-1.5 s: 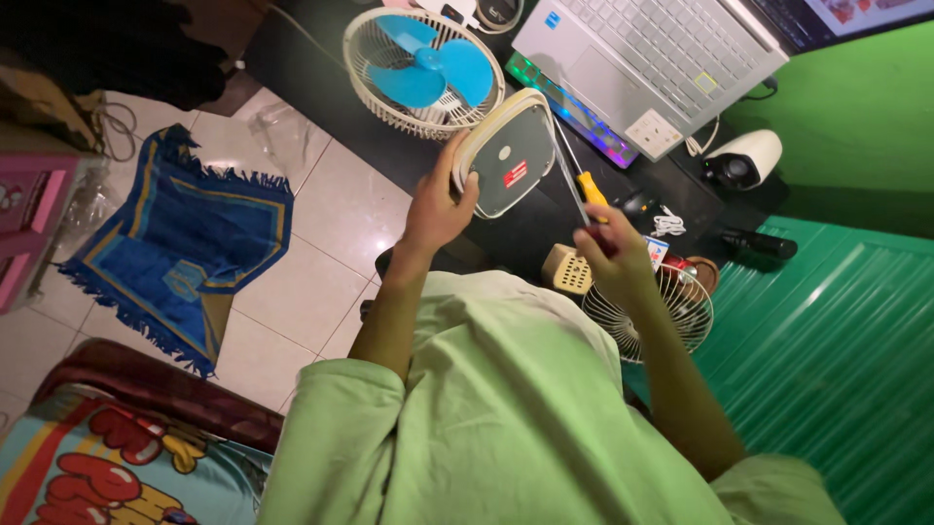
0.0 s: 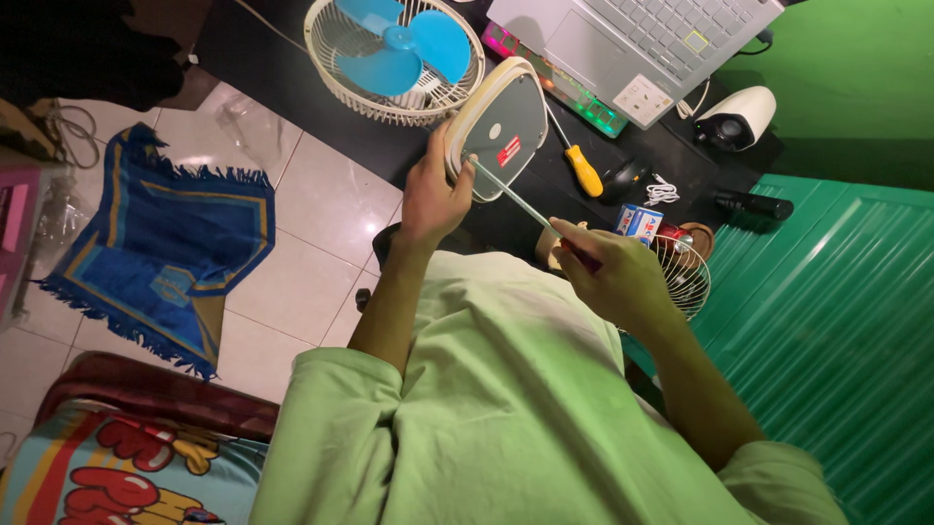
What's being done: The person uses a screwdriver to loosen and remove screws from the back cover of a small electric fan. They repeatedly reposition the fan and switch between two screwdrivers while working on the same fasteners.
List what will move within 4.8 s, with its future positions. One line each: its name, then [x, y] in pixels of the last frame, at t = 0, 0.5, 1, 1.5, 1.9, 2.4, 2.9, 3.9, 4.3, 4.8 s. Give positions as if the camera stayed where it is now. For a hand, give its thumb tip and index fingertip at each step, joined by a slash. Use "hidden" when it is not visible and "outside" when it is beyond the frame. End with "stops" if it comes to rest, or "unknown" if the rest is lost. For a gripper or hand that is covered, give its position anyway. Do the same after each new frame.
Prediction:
small white fan with blue blades: [438, 90] [439, 90] [444, 93] [446, 84] [459, 88] stops
long red-handled screwdriver: [540, 219] [549, 220] [561, 224] [566, 218] [570, 231] [571, 219] [574, 230] [562, 234] stops
left hand: [471, 161]/[452, 115] [482, 161]/[463, 113] [494, 167]/[479, 118] [512, 153]/[497, 114] [521, 154]/[504, 120] [519, 154]/[503, 122] stops
right hand: [557, 251]/[552, 223] [564, 255]/[559, 221] [577, 247]/[573, 231] [578, 251]/[574, 224] [582, 253]/[582, 244] [584, 241]/[575, 219] [581, 252]/[586, 236] [569, 254]/[563, 236] [576, 251]/[576, 225] [573, 244]/[560, 235]

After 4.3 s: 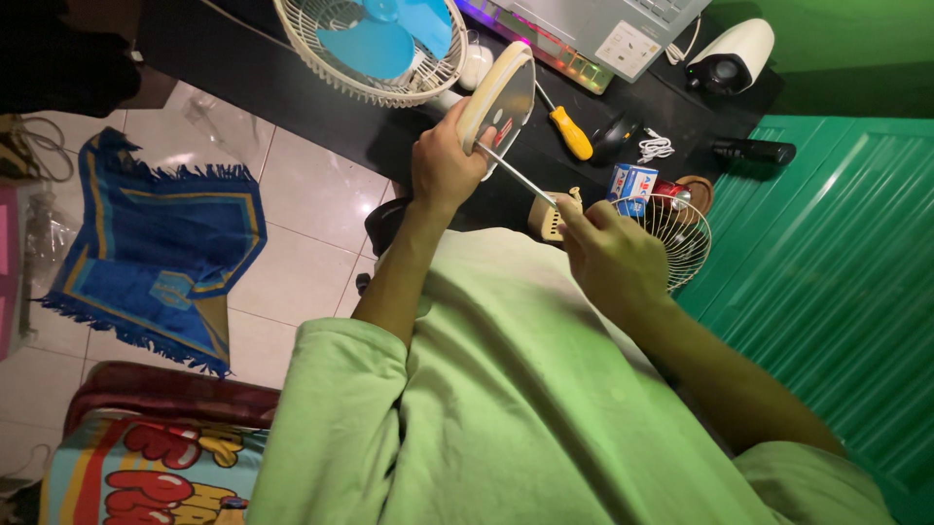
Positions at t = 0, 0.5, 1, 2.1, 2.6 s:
right hand: [561, 229]/[558, 201] [558, 221]/[546, 212] [553, 230]/[559, 208] [557, 218]/[566, 212] [550, 226]/[535, 225]

